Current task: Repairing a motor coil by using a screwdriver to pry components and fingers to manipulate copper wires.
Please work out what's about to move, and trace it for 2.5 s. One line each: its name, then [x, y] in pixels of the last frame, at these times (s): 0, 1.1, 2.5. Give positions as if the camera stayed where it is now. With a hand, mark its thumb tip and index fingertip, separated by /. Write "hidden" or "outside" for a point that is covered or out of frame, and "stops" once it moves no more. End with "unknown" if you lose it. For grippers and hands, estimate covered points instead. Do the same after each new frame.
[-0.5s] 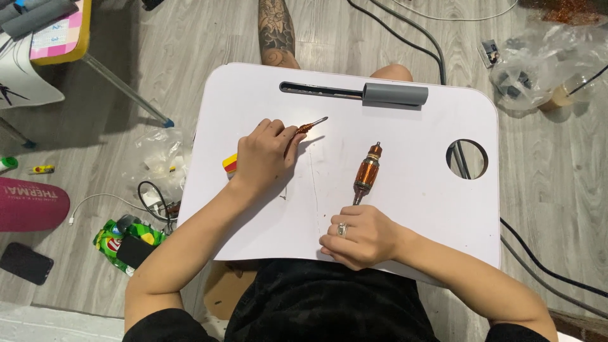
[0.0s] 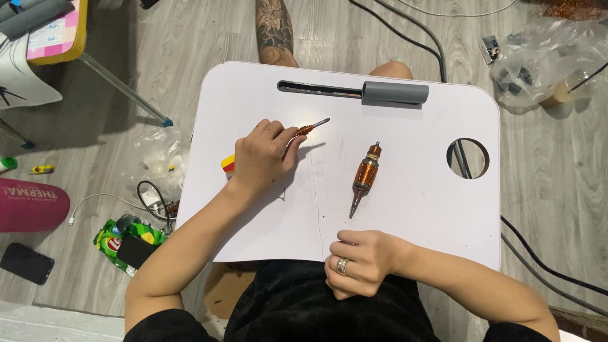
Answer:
red and yellow screwdriver wrapped with copper wire: [275, 143] [273, 150] [251, 128]
left hand: [298, 134]/[295, 131] [302, 132]/[287, 155] [281, 110]/[277, 97]
right hand: [325, 270]/[337, 268] [355, 198]/[358, 207] [346, 202]/[353, 204]

